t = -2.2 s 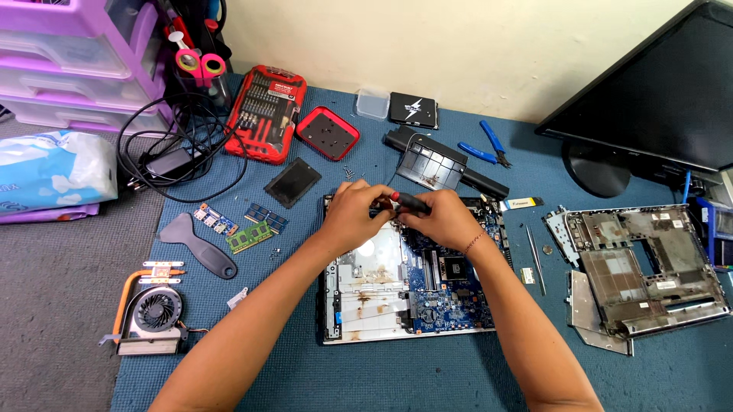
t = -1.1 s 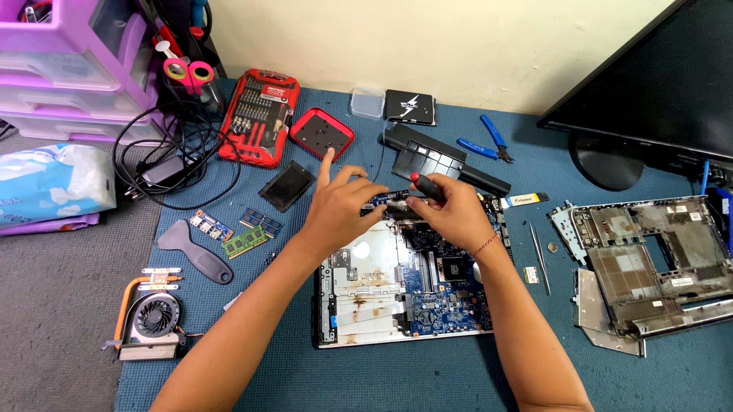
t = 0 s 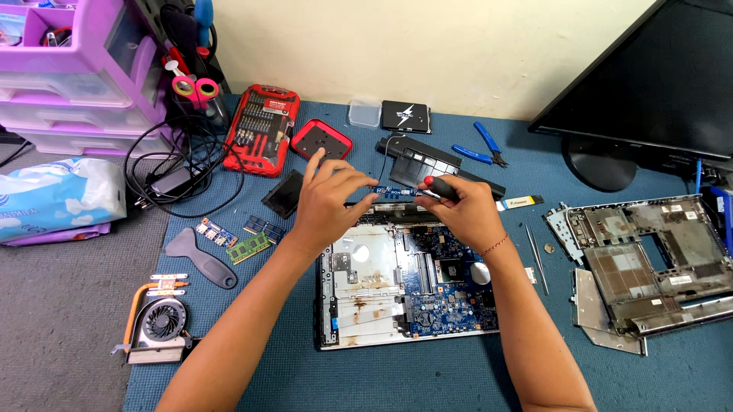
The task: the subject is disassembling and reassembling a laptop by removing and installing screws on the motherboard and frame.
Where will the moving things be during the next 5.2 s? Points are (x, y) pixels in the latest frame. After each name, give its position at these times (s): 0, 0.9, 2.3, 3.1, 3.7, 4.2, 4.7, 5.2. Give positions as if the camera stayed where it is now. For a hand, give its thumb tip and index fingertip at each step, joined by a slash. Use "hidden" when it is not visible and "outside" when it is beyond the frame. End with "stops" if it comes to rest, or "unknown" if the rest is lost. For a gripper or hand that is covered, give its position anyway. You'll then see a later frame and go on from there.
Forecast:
red and black screwdriver: (440, 188) (478, 214) (621, 357) (722, 344) (581, 269) (465, 200) (450, 190) (450, 192)
small narrow blue circuit board: (395, 192) (430, 205) (600, 313) (590, 307) stops
left hand: (375, 192)/(375, 182) (406, 207)/(412, 199) (579, 296)/(586, 291) (639, 342)/(647, 334) (518, 274)/(520, 268) (403, 200)/(404, 202) (390, 192)/(394, 191) (392, 188)/(388, 187)
right hand: (419, 200)/(421, 190) (457, 210)/(460, 197) (624, 345)/(622, 337) (721, 351)/(690, 310) (578, 272)/(557, 251) (447, 207)/(451, 193) (434, 193)/(437, 181) (433, 196)/(437, 183)

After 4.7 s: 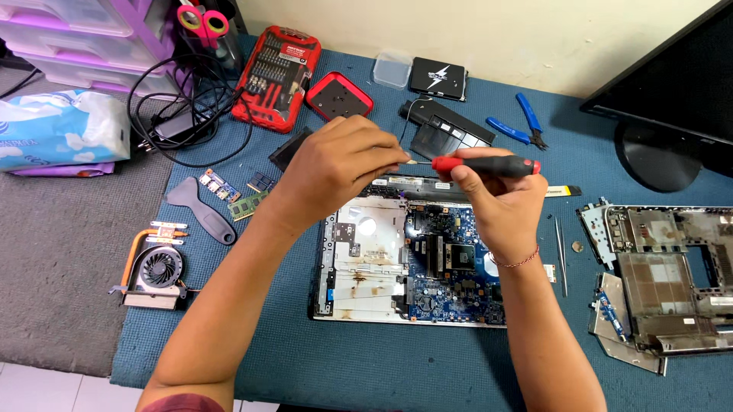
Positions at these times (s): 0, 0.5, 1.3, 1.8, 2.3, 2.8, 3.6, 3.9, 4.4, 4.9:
red and black screwdriver: (472, 166) (470, 169) (477, 169) (477, 169) (478, 169) (483, 169) (482, 169) (488, 168) (507, 167) (474, 161)
left hand: (400, 160)/(405, 160) (403, 157)/(399, 155) (319, 139)/(310, 141) (284, 172)/(292, 185) (298, 186)/(307, 179) (309, 182)/(312, 182) (322, 175)/(319, 173) (333, 156)/(338, 168) (362, 165)/(366, 157) (392, 202)/(394, 198)
right hand: (452, 168)/(458, 154) (451, 171)/(457, 156) (461, 168)/(468, 152) (462, 172)/(467, 156) (464, 169)/(470, 156) (469, 169)/(473, 155) (468, 170)/(474, 157) (474, 167)/(478, 153) (498, 160)/(484, 163) (465, 178)/(473, 167)

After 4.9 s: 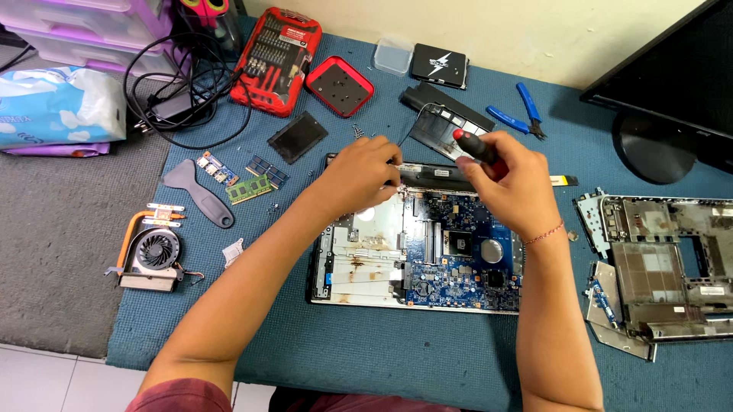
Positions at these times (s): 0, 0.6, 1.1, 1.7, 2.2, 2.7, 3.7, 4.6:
red and black screwdriver: (474, 147) (455, 166) (430, 185) (426, 185) (428, 186) (429, 186) (508, 159) (511, 195)
left hand: (390, 189)/(393, 185) (396, 190)/(397, 184) (396, 191)/(395, 184) (394, 189)/(395, 185) (394, 190)/(394, 186) (400, 182)/(400, 179) stops
right hand: (464, 163)/(473, 153) (457, 177)/(459, 179) (443, 198)/(440, 189) (440, 197)/(440, 188) (440, 197)/(440, 187) (440, 198)/(441, 188) (508, 175)/(497, 166) (522, 206)/(501, 183)

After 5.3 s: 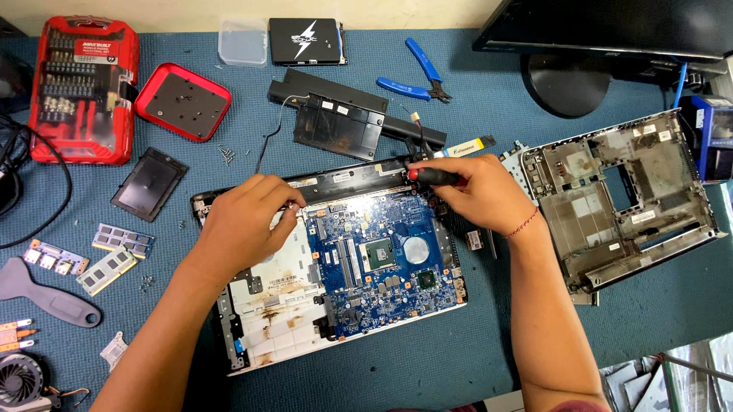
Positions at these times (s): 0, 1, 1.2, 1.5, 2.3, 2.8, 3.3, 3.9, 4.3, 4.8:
red and black screwdriver: (432, 176) (406, 197) (399, 197) (395, 200) (388, 213) (388, 215) (389, 212) (472, 181) (455, 203) (454, 194)
left hand: (294, 204)/(295, 208) (292, 209)/(298, 208) (292, 208)/(297, 208) (291, 208)/(298, 208) (291, 208)/(298, 207) (290, 208)/(298, 207) (314, 221)/(312, 211) (348, 207)/(307, 198) stops
right hand: (441, 185)/(414, 168) (417, 206)/(399, 191) (413, 205)/(402, 191) (416, 202)/(405, 191) (412, 205)/(405, 197) (414, 204)/(409, 196) (415, 202)/(406, 193) (478, 199)/(465, 189) (454, 230)/(442, 175) (447, 225)/(440, 178)

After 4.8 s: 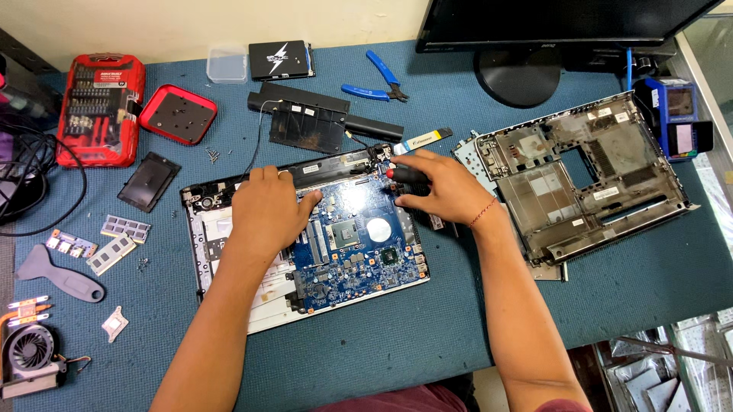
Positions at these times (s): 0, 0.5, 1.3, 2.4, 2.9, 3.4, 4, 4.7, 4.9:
red and black screwdriver: (404, 175) (412, 175) (415, 178) (415, 192) (412, 188) (414, 186) (421, 190) (417, 280) (420, 280)
left hand: (318, 193)/(284, 187) (337, 201)/(299, 184) (404, 221)/(368, 182) (398, 218)/(375, 190) (397, 216)/(373, 184) (402, 215)/(371, 185) stops
right hand: (399, 203)/(391, 162) (400, 202)/(391, 161) (406, 206)/(397, 166) (415, 225)/(409, 186) (415, 219)/(408, 191) (410, 225)/(411, 199) (414, 226)/(422, 212) (392, 306)/(421, 257) (388, 307)/(423, 264)

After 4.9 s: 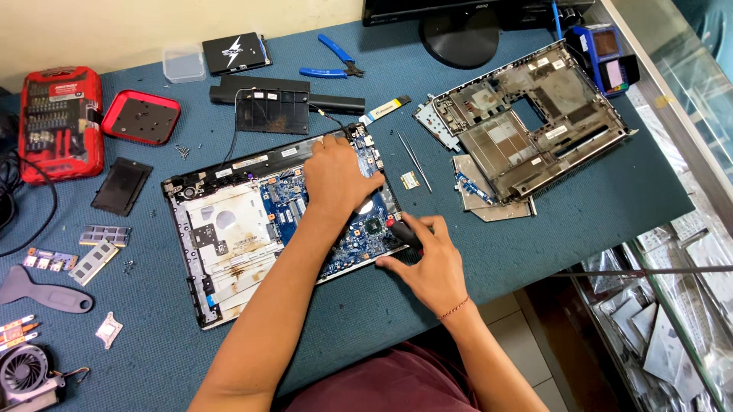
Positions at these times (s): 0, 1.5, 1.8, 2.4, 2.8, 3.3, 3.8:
red and black screwdriver: (403, 232) (403, 228) (404, 228) (409, 229) (410, 155) (378, 140) (379, 134)
left hand: (379, 177)/(343, 153) (379, 173)/(344, 156) (368, 146)/(337, 169) (334, 164)/(337, 159) (306, 185)/(309, 172) (315, 196)/(312, 173) (307, 208)/(301, 174)
right hand: (378, 263)/(403, 218) (371, 263)/(401, 217) (374, 264)/(403, 217) (381, 255)/(400, 217) (388, 162)/(391, 151) (368, 149)/(366, 146) (374, 151)/(375, 142)

